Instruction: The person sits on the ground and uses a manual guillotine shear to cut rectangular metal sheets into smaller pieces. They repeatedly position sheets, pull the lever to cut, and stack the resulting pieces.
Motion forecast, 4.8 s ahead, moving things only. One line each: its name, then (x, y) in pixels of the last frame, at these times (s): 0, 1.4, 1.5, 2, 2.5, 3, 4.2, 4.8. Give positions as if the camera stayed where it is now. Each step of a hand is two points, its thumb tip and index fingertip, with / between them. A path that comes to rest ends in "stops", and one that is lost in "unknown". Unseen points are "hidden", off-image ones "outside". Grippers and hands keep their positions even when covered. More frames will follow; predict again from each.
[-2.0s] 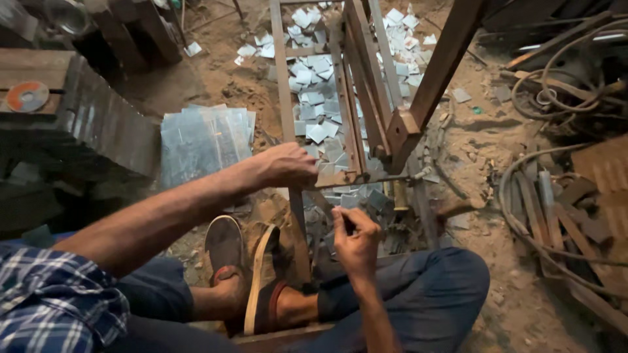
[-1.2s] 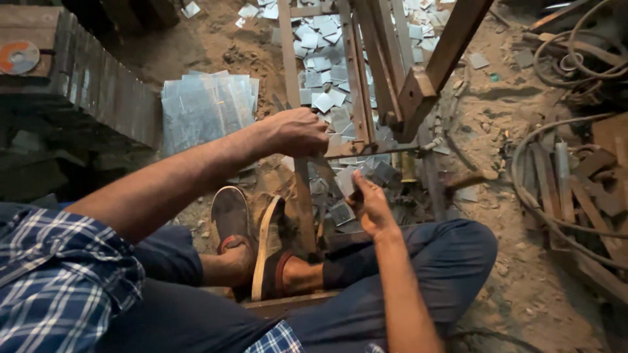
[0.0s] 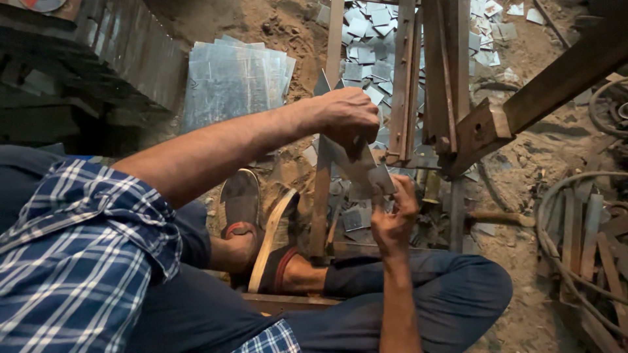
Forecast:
small square metal offcut: (381, 180) (374, 174) (371, 174) (357, 179) (364, 175) (360, 181) (365, 180) (370, 177)
left hand: (351, 159)/(355, 144) (347, 152)/(345, 139) (347, 155)/(344, 144) (335, 158)/(334, 142) (336, 154)/(335, 141) (340, 157)/(333, 144) (342, 156)/(339, 145) (343, 159)/(340, 146)
right hand: (377, 188)/(386, 181) (376, 177)/(379, 178) (376, 171)/(377, 178) (370, 173)/(365, 180) (361, 173)/(369, 174) (370, 175)/(362, 183) (374, 175)/(367, 178) (373, 174)/(378, 188)

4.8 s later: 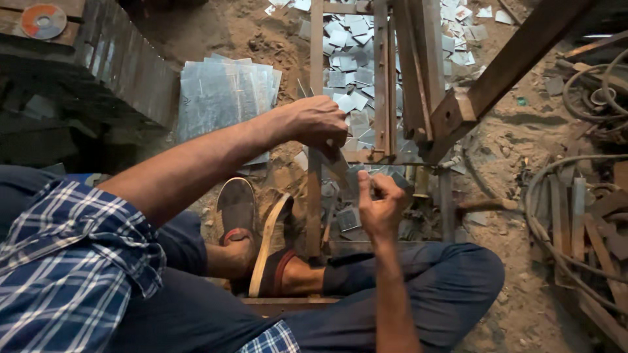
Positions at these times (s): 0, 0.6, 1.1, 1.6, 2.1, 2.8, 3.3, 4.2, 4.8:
small square metal offcut: (358, 176) (360, 180) (359, 179) (363, 175) (351, 176) (364, 178) (359, 181) (356, 176) (367, 167)
right hand: (360, 173)/(367, 187) (361, 177)/(361, 182) (369, 173)/(363, 178) (361, 176)/(363, 184) (349, 182)/(353, 180) (359, 174)/(361, 174) (350, 183)/(357, 172) (366, 171)/(357, 175) (369, 173)/(374, 178)

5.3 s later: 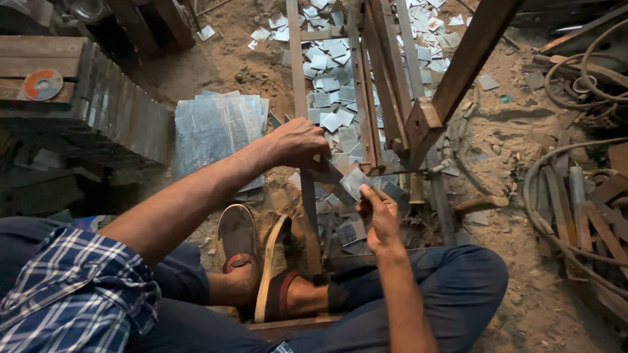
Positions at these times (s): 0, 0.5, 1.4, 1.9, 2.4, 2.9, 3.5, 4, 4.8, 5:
notched metal sheet: (322, 171) (321, 171) (320, 171) (275, 111) (229, 51) (231, 83) (280, 117) (330, 154) (328, 92) (328, 93)
small square metal offcut: (355, 183) (374, 177) (380, 173) (382, 168) (384, 171) hidden hidden hidden hidden hidden
long shear lever: (471, 54) (471, 54) (471, 54) (471, 54) (471, 54) (471, 54) (471, 54) (471, 54) outside outside
left hand: (324, 171)/(316, 162) (324, 169)/(318, 161) (322, 168)/(317, 163) (263, 98)/(256, 98) (186, 18)/(197, 39) (190, 41)/(201, 56) (252, 94)/(255, 104) (308, 165)/(310, 163) (331, 96)/(331, 115) (332, 97)/(331, 121)
right hand: (363, 188)/(361, 190) (381, 183)/(385, 184) (379, 178)/(383, 177) (380, 176)/(385, 174) (381, 177)/(387, 177) (361, 187)/(373, 171) (338, 196)/(322, 191) (427, 182)/(410, 177) outside outside

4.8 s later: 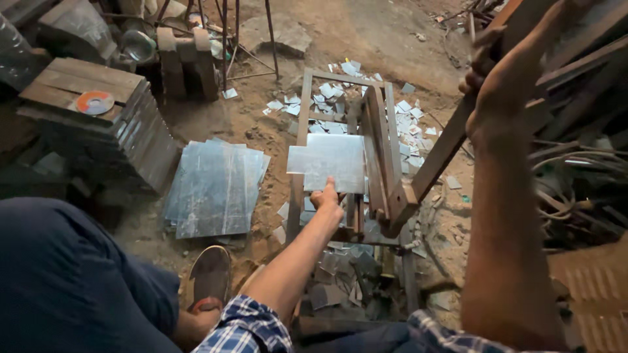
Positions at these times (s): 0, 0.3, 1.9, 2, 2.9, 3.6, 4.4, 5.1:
notched metal sheet: (329, 163) (329, 164) (331, 171) (329, 168) (259, 199) (257, 215) (245, 210) (257, 219)
long shear lever: (469, 110) (466, 112) hidden hidden (420, 166) stops
left hand: (331, 166)/(328, 182) (332, 168)/(327, 188) (335, 174)/(329, 184) (336, 175)/(331, 180) (202, 193)/(214, 211) (227, 211)/(229, 220) (234, 220)/(232, 228) (229, 212)/(226, 218)
right hand: (578, 19)/(502, 65) (575, 39)/(508, 79) unknown

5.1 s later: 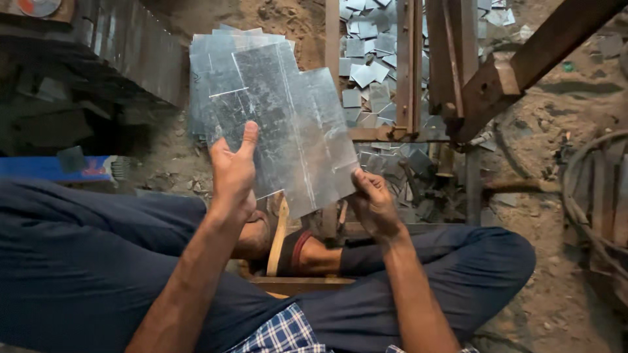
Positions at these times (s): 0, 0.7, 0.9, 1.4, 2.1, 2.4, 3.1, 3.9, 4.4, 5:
notched metal sheet: (286, 127) (284, 124) (283, 132) (288, 130) (294, 130) (293, 131) (287, 131) (299, 131) (288, 140) (289, 134)
left hand: (251, 123)/(251, 130) (257, 127)/(252, 155) (261, 139)/(262, 147) (264, 134)/(266, 152) (264, 135)/(267, 132) (262, 136)/(265, 143) (267, 138)/(275, 152) (264, 136)/(270, 151) (256, 143)/(262, 140) (263, 138)/(269, 152)
right hand: (359, 172)/(343, 177) (343, 167)/(346, 179) (332, 171)/(341, 175) (357, 167)/(353, 181) (360, 162)/(341, 156) (356, 162)/(340, 158) (339, 166)/(345, 170) (370, 157)/(350, 153) (355, 159)/(352, 170) (358, 157)/(357, 172)

